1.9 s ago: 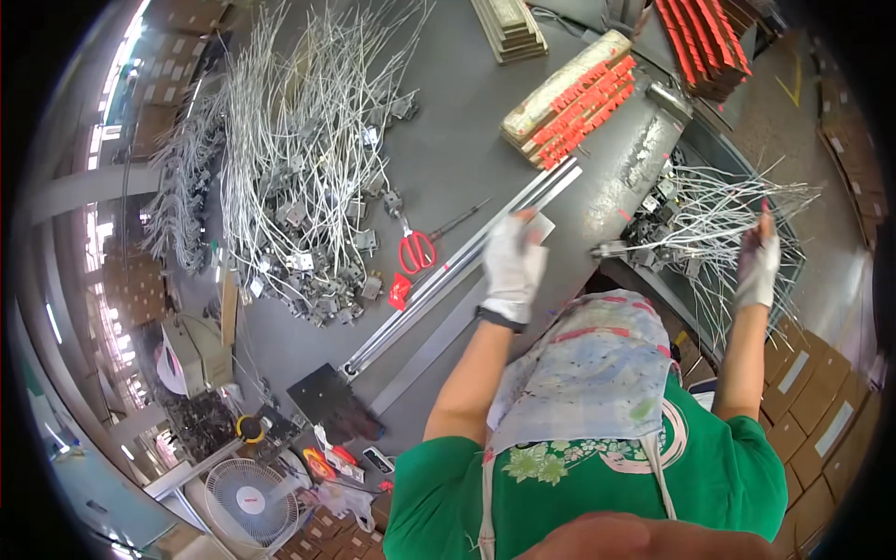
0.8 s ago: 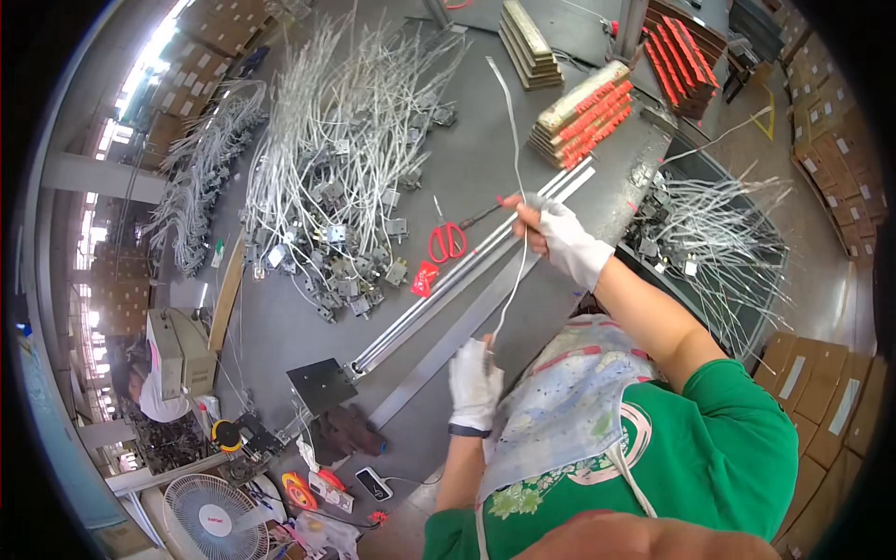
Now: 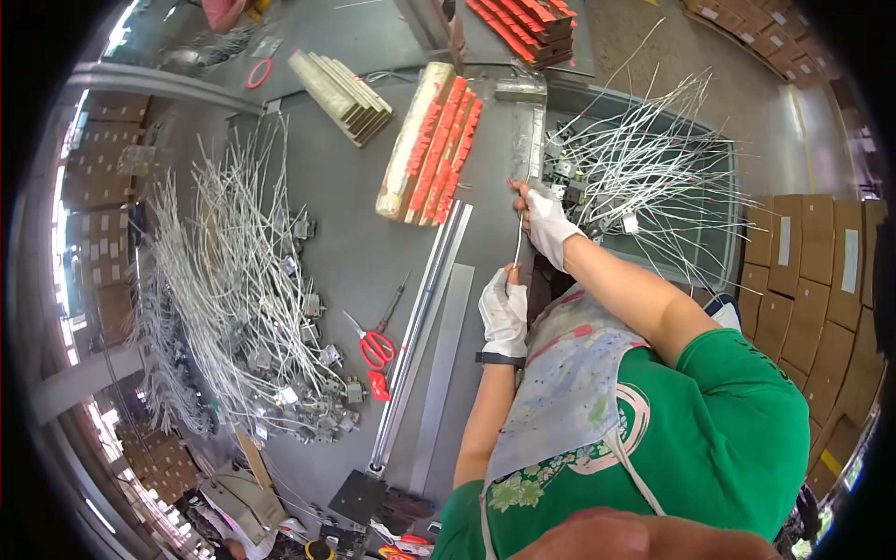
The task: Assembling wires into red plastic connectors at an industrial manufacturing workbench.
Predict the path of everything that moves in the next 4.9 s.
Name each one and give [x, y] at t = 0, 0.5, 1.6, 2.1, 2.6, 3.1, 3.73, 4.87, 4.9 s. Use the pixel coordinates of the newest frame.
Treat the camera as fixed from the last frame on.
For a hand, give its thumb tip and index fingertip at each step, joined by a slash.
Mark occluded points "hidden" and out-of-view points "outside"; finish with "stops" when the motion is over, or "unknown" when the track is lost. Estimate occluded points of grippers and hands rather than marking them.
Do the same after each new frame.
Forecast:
white cable with metal bracket: [521, 231] [535, 226] [510, 273] [505, 300] [518, 282] [606, 203] hidden hidden hidden
white cable with metal bracket: hidden hidden hidden hidden hidden hidden [316, 327] [525, 231] [528, 228]
left hand: [514, 271]/[514, 265] [531, 253]/[529, 238] [508, 297]/[506, 281] [501, 332]/[498, 316] [509, 310]/[512, 296] [460, 307]/[438, 290] [354, 359]/[336, 353] [519, 271]/[516, 255] [522, 268]/[519, 253]
right hand: [521, 182]/[513, 185] [546, 217]/[545, 224] [516, 262]/[518, 261] [509, 293]/[498, 280] [517, 271]/[516, 262] [674, 136]/[667, 133] [524, 240]/[522, 228] [528, 173]/[517, 179] [528, 173]/[518, 179]

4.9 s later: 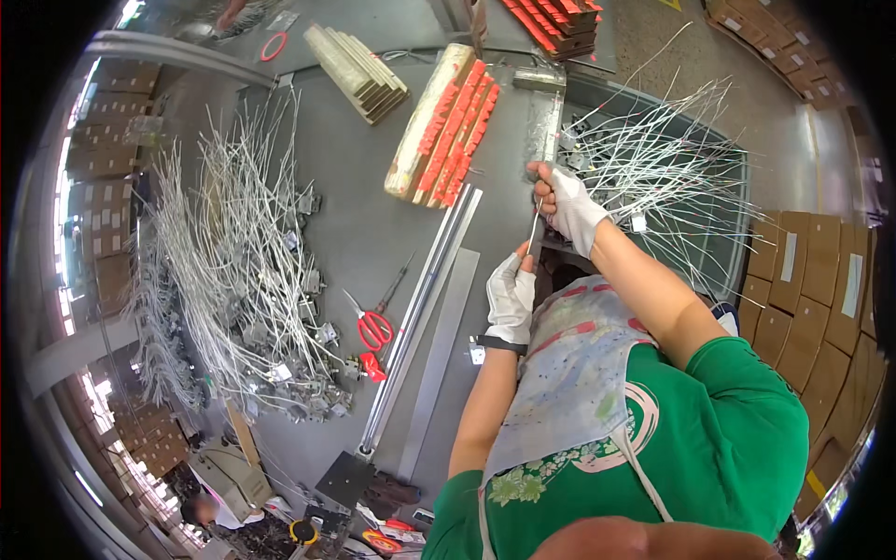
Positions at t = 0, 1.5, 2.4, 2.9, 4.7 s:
white cable with metal bracket: [536, 218] [546, 228] [525, 254] [647, 177] hidden
left hand: [527, 258]/[525, 243] [542, 251]/[542, 237] [507, 278]/[505, 266] [550, 285]/[549, 260] [386, 353]/[363, 352]
right hand: [540, 163]/[529, 169] [557, 208]/[561, 201] [536, 243]/[551, 220] [676, 134]/[694, 134] [578, 219]/[577, 198]

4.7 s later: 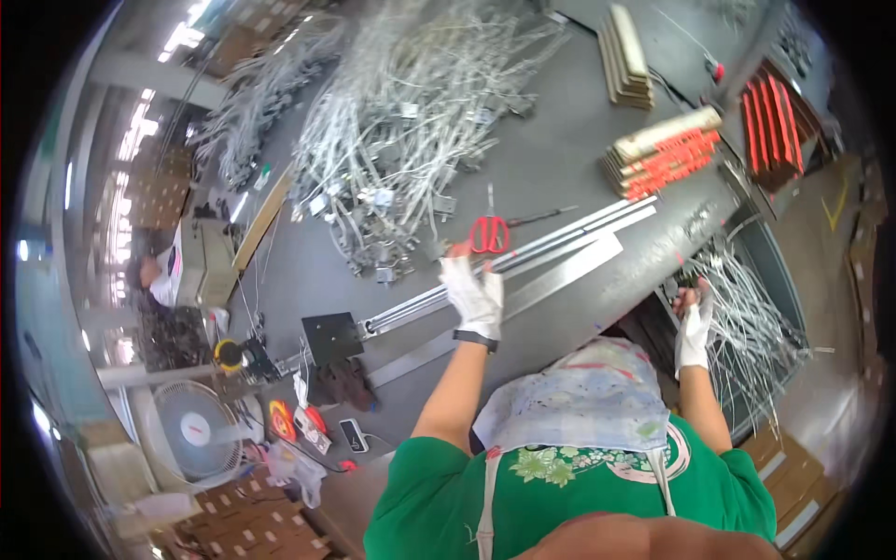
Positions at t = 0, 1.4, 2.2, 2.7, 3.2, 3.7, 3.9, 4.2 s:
white cable with metal bracket: hidden [624, 272] [667, 273] [665, 275] [666, 272] [654, 271] [646, 276] [652, 305]
left hand: [484, 262]/[471, 244] [592, 306]/[596, 281] [652, 286]/[662, 277] [651, 286]/[661, 277] [658, 284]/[663, 275] [640, 293]/[643, 283] [622, 304]/[628, 293] [612, 311]/[619, 305]
right hand: [691, 288]/[697, 276] [656, 239]/[649, 228] [681, 274]/[678, 273] [676, 271]/[672, 276] [680, 262]/[672, 264] [679, 271]/[680, 269] [661, 279]/[675, 267] [658, 287]/[679, 284]

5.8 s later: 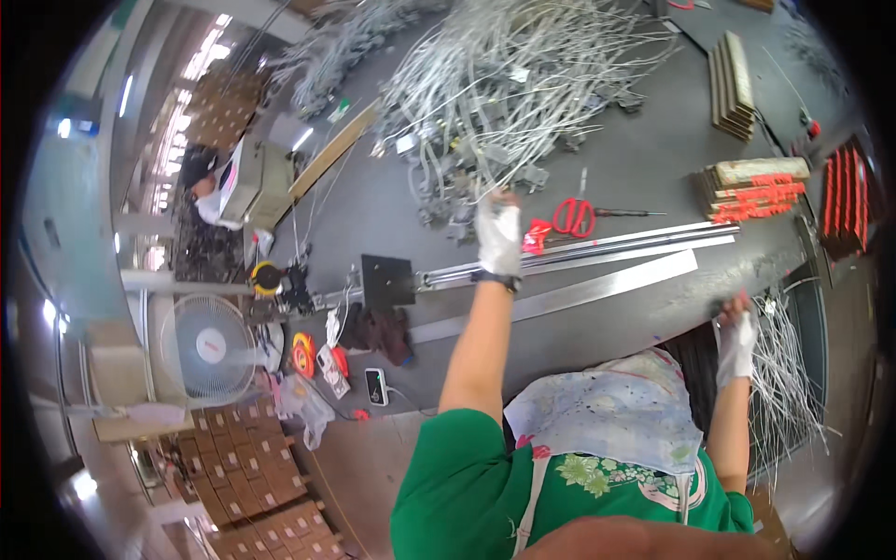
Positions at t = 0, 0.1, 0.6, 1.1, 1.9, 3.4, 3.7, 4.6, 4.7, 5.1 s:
white cable with metal bracket: [476, 151] [518, 200] [633, 285] [715, 304] [727, 306] [770, 369] hidden hidden hidden hidden
white cable with metal bracket: hidden hidden hidden hidden hidden hidden [520, 165] [714, 290] [719, 296] [727, 298]
left hand: [503, 201]/[504, 194] [554, 248]/[548, 237] [569, 339]/[574, 313] [695, 311]/[704, 304] [712, 312]/[713, 304] [599, 238]/[595, 220] [488, 197]/[481, 198] [640, 310]/[646, 299] [665, 316]/[676, 296] [701, 307]/[705, 301]
right hand: [739, 301]/[738, 299] [689, 280]/[687, 276] [695, 232]/[687, 213] [755, 283]/[752, 274] [743, 309]/[739, 309] [819, 390]/[813, 389] [781, 318]/[774, 319] [790, 290]/[782, 271] [795, 297]/[788, 277] [780, 269]/[773, 264]

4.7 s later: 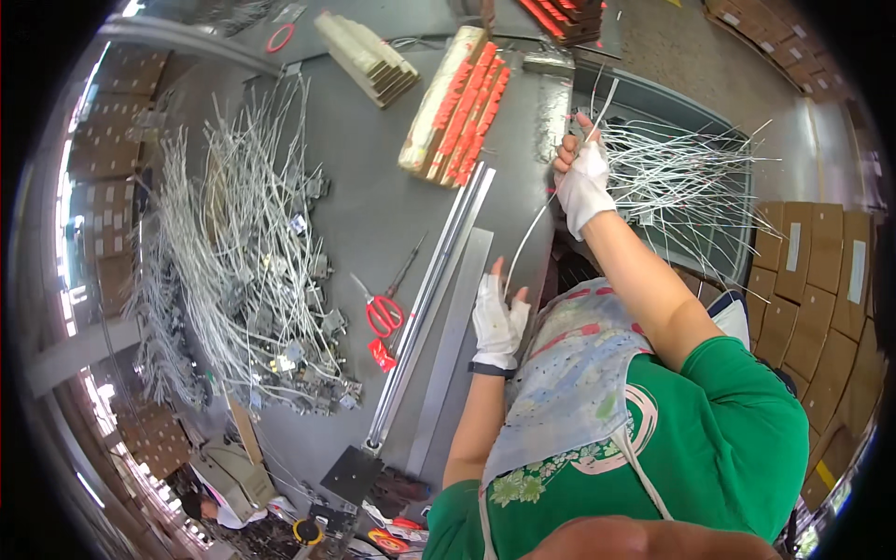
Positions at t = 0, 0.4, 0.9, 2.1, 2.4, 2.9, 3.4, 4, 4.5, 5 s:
white cable with metal bracket: [535, 221] [547, 204] [544, 218] [552, 214] [546, 225] [558, 251] [660, 174] hidden hidden hidden
white cable with metal bracket: hidden hidden hidden hidden hidden hidden hidden [315, 351] [504, 277] [549, 203]
left hand: [518, 289]/[506, 267] [533, 248]/[533, 235] [539, 244]/[536, 235] [541, 247]/[540, 233] [533, 271]/[531, 252] [545, 300]/[549, 287] [365, 318]/[340, 324] [335, 375]/[341, 375] [504, 349]/[507, 346] [549, 235]/[544, 219]
right hand: [594, 124]/[571, 117] [561, 114]/[552, 118] [464, 147]/[466, 153] [559, 190]/[564, 184] [557, 201]/[563, 185] [564, 217]/[578, 205] [732, 140]/[726, 142] [566, 198]/[566, 193] [487, 215]/[475, 209] [554, 137]/[544, 138]

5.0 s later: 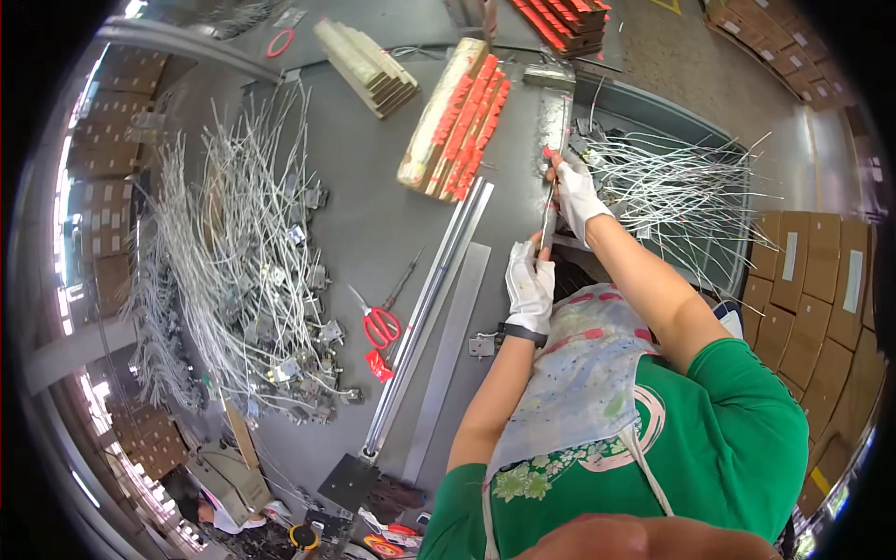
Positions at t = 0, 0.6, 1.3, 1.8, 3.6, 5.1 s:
white cable with metal bracket: [547, 217] [557, 220] [553, 228] [517, 280] hidden hidden
left hand: [547, 249]/[542, 233] [550, 248]/[549, 225] [550, 250]/[548, 232] [516, 301]/[510, 291] [279, 451]/[281, 447] [459, 400]/[438, 401]
right hand: [555, 151]/[545, 151] [573, 206]/[571, 206] [560, 209]/[557, 210] [514, 268]/[522, 234] [654, 155]/[652, 166] [483, 294]/[466, 281]

